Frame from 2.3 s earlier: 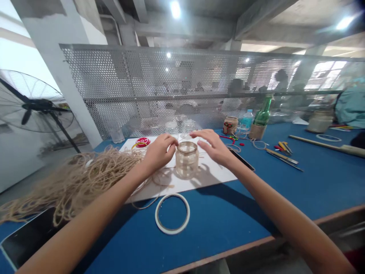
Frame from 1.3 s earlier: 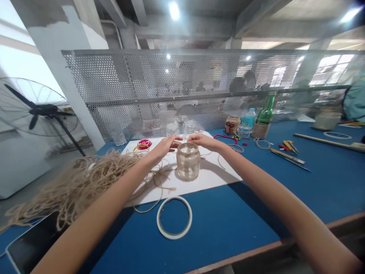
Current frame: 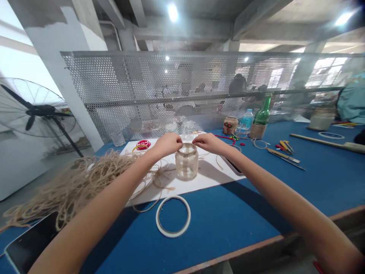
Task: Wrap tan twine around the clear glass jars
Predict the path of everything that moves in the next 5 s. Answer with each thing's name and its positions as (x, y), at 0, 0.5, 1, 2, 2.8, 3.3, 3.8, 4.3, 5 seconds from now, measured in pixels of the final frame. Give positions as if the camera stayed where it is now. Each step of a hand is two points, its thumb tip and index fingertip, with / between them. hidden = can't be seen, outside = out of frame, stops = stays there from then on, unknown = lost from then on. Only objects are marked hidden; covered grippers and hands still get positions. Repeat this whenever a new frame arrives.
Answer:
tan twine strand: (187, 143) (190, 144) (193, 146) (193, 148) (194, 154) (187, 154) (182, 154) (184, 158) (177, 155)
left hand: (181, 145)/(181, 148) (184, 145)/(187, 146) (189, 145)/(193, 147) (188, 143)/(191, 144) (190, 160)/(193, 160) (184, 159)/(191, 156) (180, 159)/(186, 154) (186, 162)/(193, 159) (177, 158)/(182, 150)
right hand: (196, 144)/(192, 147) (200, 145)/(195, 148) (201, 151)/(196, 151) (200, 157)/(194, 157) (202, 162)/(193, 156) (200, 150)/(192, 146) (198, 149)/(190, 150) stops

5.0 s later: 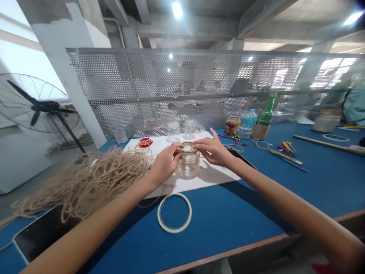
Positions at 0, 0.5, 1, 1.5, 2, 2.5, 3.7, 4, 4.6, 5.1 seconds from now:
tan twine strand: (180, 152) (179, 151) (179, 150) (186, 150) (189, 150) (189, 151) (191, 151) (192, 152) (190, 150) (175, 152)
left hand: (180, 155)/(184, 148) (178, 152)/(184, 148) (178, 152)/(183, 148) (185, 152)/(188, 151) (188, 151)/(188, 151) (189, 153)/(191, 152) (191, 153)/(192, 154) (196, 153)/(194, 153) (187, 150)/(193, 152) (169, 152)/(172, 153)
right hand: (201, 150)/(193, 150) (185, 155)/(182, 150) (183, 150)/(183, 152) (193, 151)/(191, 154) (198, 153)/(194, 155) (198, 152)/(194, 155) (201, 151)/(197, 154) (197, 153)/(199, 156) stops

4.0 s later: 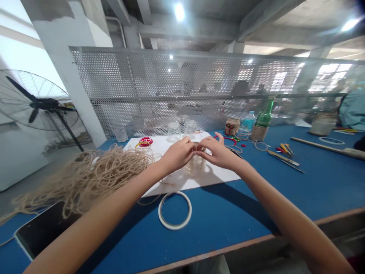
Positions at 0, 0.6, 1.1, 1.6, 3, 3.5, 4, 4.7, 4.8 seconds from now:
tan twine strand: (192, 151) (191, 150) (175, 152) (167, 159) (142, 101) (116, 114) (163, 163) (192, 153) (192, 153)
left hand: (196, 152)/(195, 153) (188, 149)/(194, 151) (170, 151)/(173, 152) (161, 165)/(162, 167) unknown
right hand: (198, 153)/(199, 155) (200, 154)/(200, 156) (199, 154)/(201, 157) (199, 154)/(201, 156) (171, 141)/(171, 146) (186, 130)/(190, 136) (201, 138)/(195, 140) (201, 157)/(197, 154) (200, 157)/(197, 155)

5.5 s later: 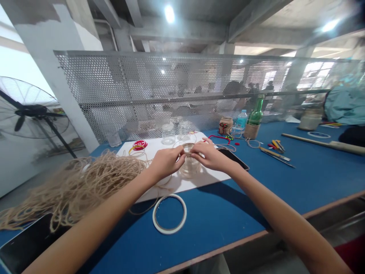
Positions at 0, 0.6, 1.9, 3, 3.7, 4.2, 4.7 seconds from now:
left hand: (184, 156)/(181, 156) (183, 156)/(181, 155) (187, 155)/(191, 152) (187, 155)/(192, 151) (187, 155)/(190, 155) (184, 155)/(187, 151) (184, 156)/(187, 151)

